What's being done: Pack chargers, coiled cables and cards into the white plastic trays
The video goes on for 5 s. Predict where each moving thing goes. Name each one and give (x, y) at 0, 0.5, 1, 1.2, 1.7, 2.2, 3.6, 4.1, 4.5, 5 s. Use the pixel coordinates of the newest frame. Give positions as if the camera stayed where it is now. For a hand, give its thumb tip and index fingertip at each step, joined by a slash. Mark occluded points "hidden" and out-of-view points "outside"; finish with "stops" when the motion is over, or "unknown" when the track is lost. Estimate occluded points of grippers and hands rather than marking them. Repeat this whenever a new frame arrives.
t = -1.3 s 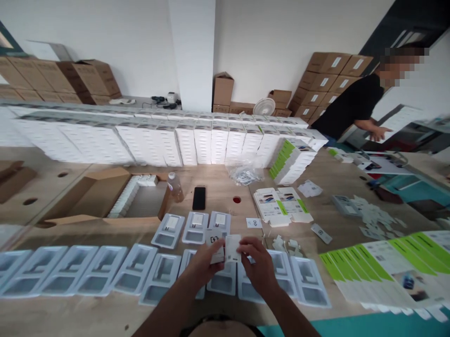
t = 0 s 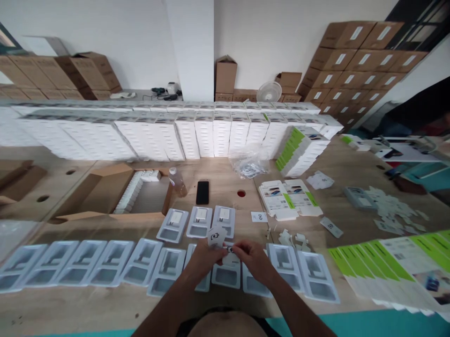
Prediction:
stack of white printed cards: (216, 236) (206, 227) (202, 230) (207, 231) (205, 248) (200, 245) hidden (162, 253) (139, 246) (132, 246)
white printed card: (231, 250) (225, 227) stops
white printed card: hidden hidden hidden hidden (222, 248) (217, 253) (198, 230) stops
white printed card: hidden hidden hidden hidden hidden hidden (192, 248) (178, 256) (148, 259) (169, 234)
left hand: (229, 249)/(226, 248) (213, 228)/(214, 235) (209, 227)/(207, 227) (215, 231)/(214, 228) (212, 240)/(215, 240) (212, 246)/(211, 251) unknown
right hand: (235, 246)/(232, 251) (228, 227)/(226, 229) (228, 224)/(228, 225) (221, 228)/(224, 230) (229, 248)/(220, 247) (216, 249)/(217, 254) (194, 253)/(193, 253) (185, 252)/(182, 251) (151, 252)/(157, 254) (171, 234)/(171, 235)

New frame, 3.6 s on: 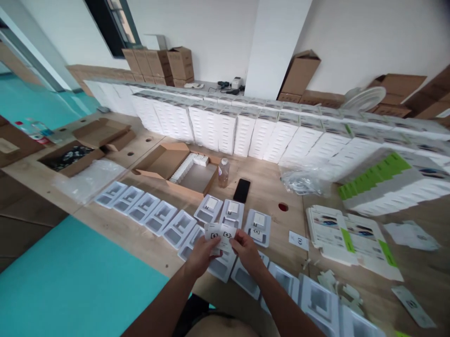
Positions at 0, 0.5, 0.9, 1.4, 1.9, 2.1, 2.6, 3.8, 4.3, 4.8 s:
stack of white printed cards: hidden (203, 227) (186, 213) (178, 210) (183, 213) (185, 214) (212, 240) hidden (221, 252) (235, 263)
white printed card: (227, 235) (216, 237) (193, 227) (206, 215) stops
white printed card: hidden hidden hidden hidden (196, 218) (202, 226) (223, 259) hidden hidden hidden
white printed card: hidden hidden hidden hidden hidden hidden hidden hidden (227, 267) (241, 291)
right hand: (229, 240)/(227, 240) (222, 236)/(218, 234) (194, 222)/(196, 226) (206, 214)/(206, 215) (190, 211)/(194, 216) (195, 218)/(197, 220) (230, 256)/(225, 254) (224, 254)/(225, 255) (236, 271)/(233, 268) (246, 287)/(244, 289)

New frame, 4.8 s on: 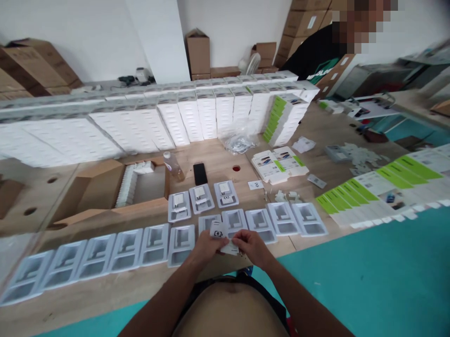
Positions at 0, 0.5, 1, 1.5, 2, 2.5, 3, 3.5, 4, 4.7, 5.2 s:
stack of white printed cards: (217, 231) (212, 229) (220, 227) (235, 223) (251, 227) (242, 224) (245, 223) (261, 218) (286, 212) (308, 199) (315, 198)
white printed card: (231, 246) (237, 237) hidden hidden hidden hidden hidden hidden (252, 230) stops
white printed card: hidden hidden (227, 230) (247, 239) (260, 243) (264, 233) hidden hidden hidden hidden hidden
white printed card: hidden hidden hidden hidden hidden hidden (254, 228) (268, 235) (289, 225) hidden hidden
white printed card: hidden hidden hidden hidden hidden hidden hidden hidden hidden (311, 207) (319, 212)
left hand: (230, 240)/(227, 239) (216, 232)/(219, 233) (231, 232)/(231, 229) (245, 237)/(243, 231) (258, 239)/(253, 238) (244, 225)/(242, 225) (250, 222)/(251, 225) (265, 227)/(265, 228) (283, 212)/(282, 216) (308, 202)/(303, 203) (320, 207)/(313, 206)
right hand: (233, 240)/(233, 243) (240, 235)/(238, 235) (232, 230)/(232, 229) (254, 233)/(249, 231) (265, 239)/(263, 240) (268, 229)/(268, 230) (263, 231)/(255, 229) (271, 230)/(270, 235) (293, 223)/(289, 222) (316, 207)/(310, 204) (324, 207)/(319, 208)

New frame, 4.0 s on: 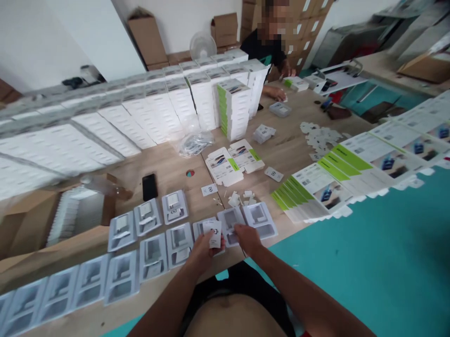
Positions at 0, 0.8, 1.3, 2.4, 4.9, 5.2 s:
stack of white printed cards: (213, 233) (224, 220) (232, 217) (202, 195) (173, 187) (173, 187)
white printed card: hidden (241, 228) (253, 232) hidden hidden hidden
bunch of coiled white cables: (195, 144) (195, 144) (195, 144) (195, 144) (145, 106) (170, 156)
clear plastic bag: (194, 139) (194, 139) (194, 139) (194, 139) (174, 149) (165, 152)
left hand: (215, 230)/(218, 232) (233, 220)/(233, 219) (245, 224)/(243, 221) (201, 196)/(197, 192) (143, 142)/(142, 140) (147, 160)/(140, 153)
right hand: (238, 233)/(236, 232) (242, 224)/(237, 220) (251, 222)/(250, 222) unknown

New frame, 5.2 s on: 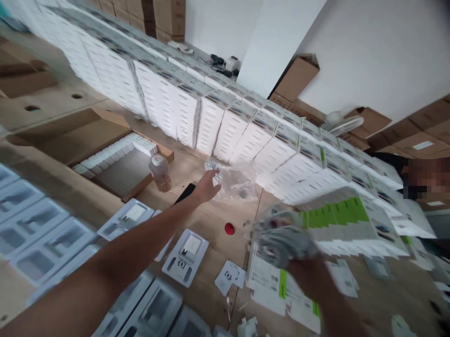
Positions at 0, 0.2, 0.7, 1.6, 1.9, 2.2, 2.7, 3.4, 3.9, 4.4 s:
bunch of coiled white cables: (254, 233) (231, 261) (224, 281) stops
coiled white cable: hidden hidden (229, 258) outside outside outside outside outside outside outside
left hand: (219, 186)/(220, 173) (205, 240)/(212, 224) outside outside outside outside outside outside outside outside

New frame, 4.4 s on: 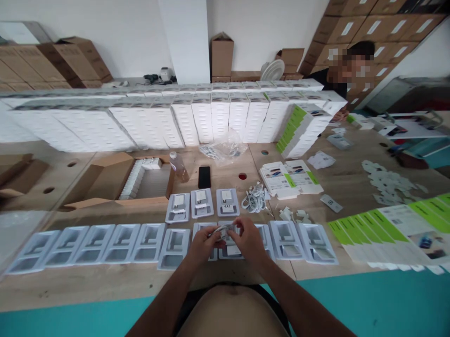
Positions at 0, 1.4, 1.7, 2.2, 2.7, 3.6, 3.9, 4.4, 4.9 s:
coiled white cable: (225, 232) (226, 205) (228, 199) hidden hidden hidden hidden hidden hidden
white plastic tray with charger: (227, 202) (227, 199) (227, 197) (284, 183) (345, 169) stops
left hand: (223, 232)/(226, 229) (215, 208)/(221, 204) unknown
right hand: (231, 231)/(232, 227) (227, 207)/(236, 194) (224, 207)/(236, 187) unknown

